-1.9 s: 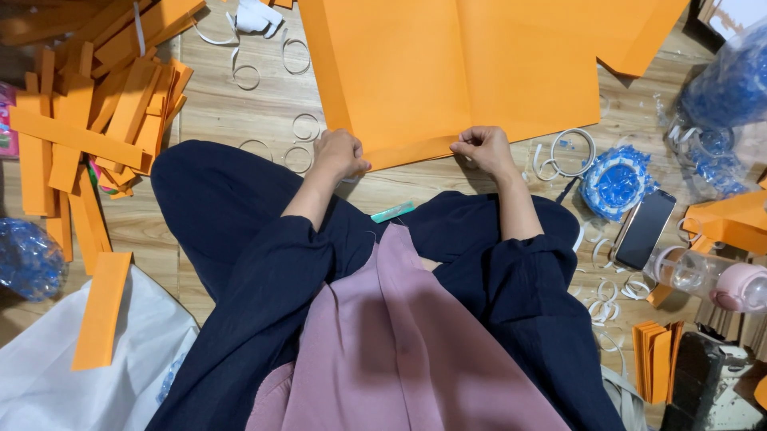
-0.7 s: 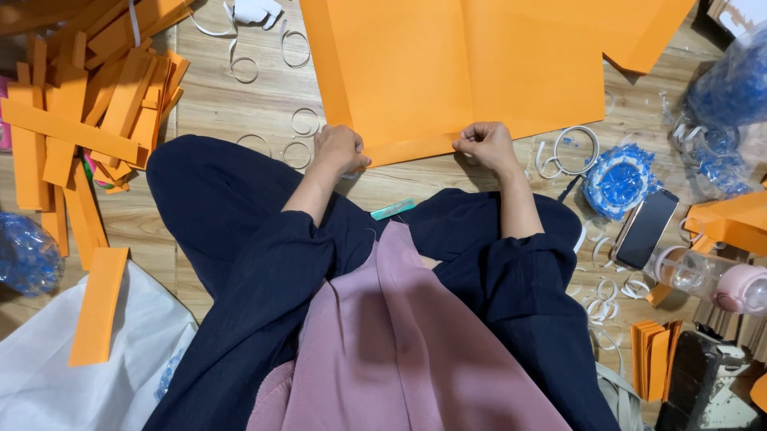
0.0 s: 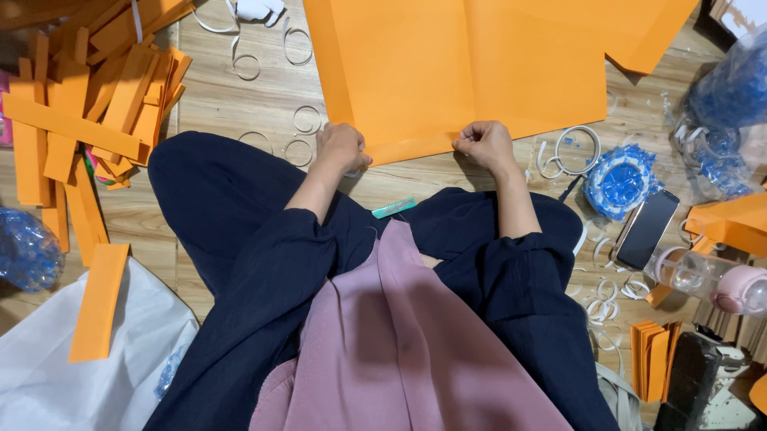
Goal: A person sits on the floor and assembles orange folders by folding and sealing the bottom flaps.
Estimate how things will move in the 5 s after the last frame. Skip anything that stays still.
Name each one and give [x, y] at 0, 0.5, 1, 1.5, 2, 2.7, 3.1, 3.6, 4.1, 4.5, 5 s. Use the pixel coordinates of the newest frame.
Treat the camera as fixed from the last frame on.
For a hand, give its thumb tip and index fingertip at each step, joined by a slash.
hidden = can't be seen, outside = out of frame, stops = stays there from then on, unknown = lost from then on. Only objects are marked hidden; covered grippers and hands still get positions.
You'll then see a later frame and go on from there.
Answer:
small teal creasing tool: [394, 208] [394, 208] [394, 208] [394, 208] [394, 208] [394, 208] [394, 208] [394, 208] [379, 209] [389, 165] [463, 145]
left hand: [367, 159]/[361, 159] [368, 159]/[360, 159] [368, 159]/[361, 158] [367, 160]/[361, 158] [368, 159]/[364, 157] [357, 142]/[360, 137] [397, 161]/[398, 160] [388, 176]/[385, 170] [361, 160]/[363, 149] [370, 166]/[367, 150] [368, 162]/[365, 149]
right hand: [454, 145]/[462, 143] [455, 146]/[463, 143] [456, 146]/[462, 143] [455, 146]/[462, 143] [455, 146]/[462, 142] [454, 144]/[461, 139] [448, 143]/[460, 133] [449, 177]/[455, 151] [394, 210]/[386, 202] [391, 176]/[396, 164] [454, 160]/[464, 156]

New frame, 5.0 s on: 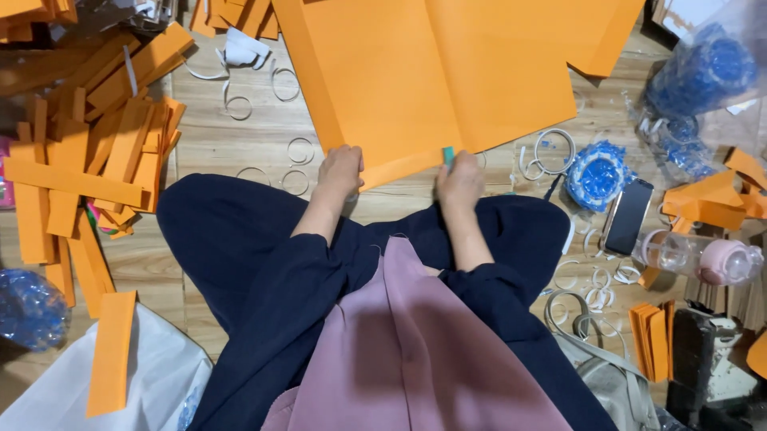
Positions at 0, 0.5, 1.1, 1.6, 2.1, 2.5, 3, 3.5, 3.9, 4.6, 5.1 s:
orange printed folder: [429, 74] [428, 66] [431, 64] [385, 92] [409, 90] [433, 19] [389, 78] [383, 78] [387, 77] [385, 69] [400, 89]
small teal creasing tool: [449, 158] [381, 225] stops
left hand: [361, 184]/[357, 172] [359, 180]/[357, 167] [345, 131]/[341, 128] [334, 123]/[339, 119] [369, 98]/[377, 81] [362, 2]/outside [327, 128]/[327, 123] [388, 164]/[384, 135] [422, 187]/[433, 154] [423, 181]/[432, 147] [340, 146]/[331, 127]
right hand: [442, 173]/[451, 168] [398, 211]/[399, 201] [504, 126]/[511, 127] [417, 192]/[398, 178] [469, 127]/[475, 95] [523, 83]/[524, 80] [454, 140]/[453, 137] [442, 140]/[446, 141] [442, 142]/[448, 149] [446, 157]/[447, 158] [464, 162]/[467, 166]

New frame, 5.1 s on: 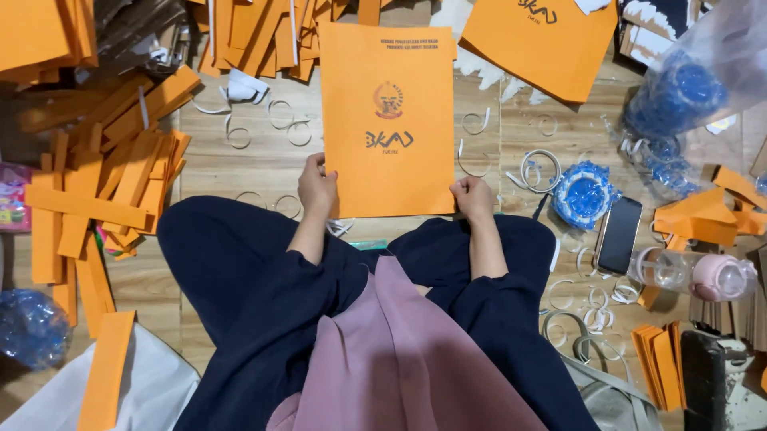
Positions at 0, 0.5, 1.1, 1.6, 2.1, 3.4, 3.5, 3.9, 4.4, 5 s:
orange printed folder: [388, 120] [389, 123] [390, 116] [394, 101] hidden [356, 119] [358, 119] [355, 119] [354, 117] [342, 111]
small teal creasing tool: [369, 245] [369, 245] [369, 245] [369, 245] [369, 245] [369, 245] [377, 246] [394, 223] [418, 166] [385, 25]
left hand: [334, 172]/[324, 155] [366, 191]/[348, 148] [333, 162]/[331, 99] [468, 122]/[469, 125] unknown
right hand: [453, 185]/[456, 189] [457, 190]/[459, 194] [453, 188]/[457, 193] [473, 170]/[478, 172] [527, 156]/[590, 141] [405, 217]/[403, 213] [387, 245]/[387, 239] [402, 230]/[402, 219] [429, 176]/[427, 170] [401, 37]/[398, 30]

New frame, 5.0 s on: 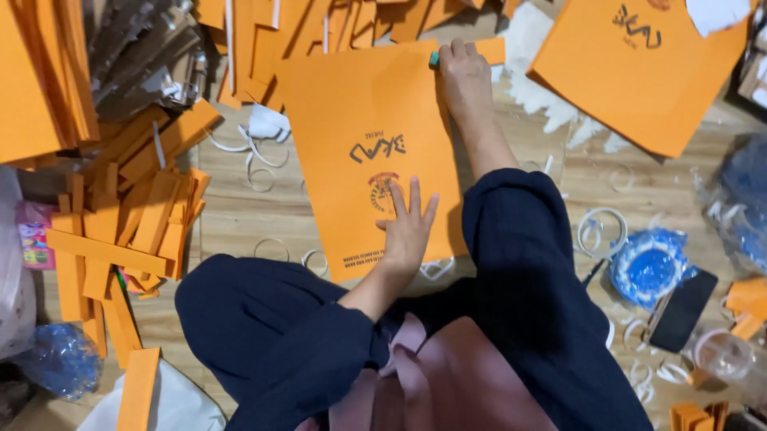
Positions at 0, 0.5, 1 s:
orange printed folder: [374, 156] [376, 160] [380, 173]
small teal creasing tool: [435, 60] [456, 197] hidden
left hand: [392, 227]/[435, 193] [409, 224]/[438, 199] [358, 234]/[323, 210]
right hand: [453, 68]/[450, 63] [467, 201]/[467, 191] [485, 272]/[485, 260]

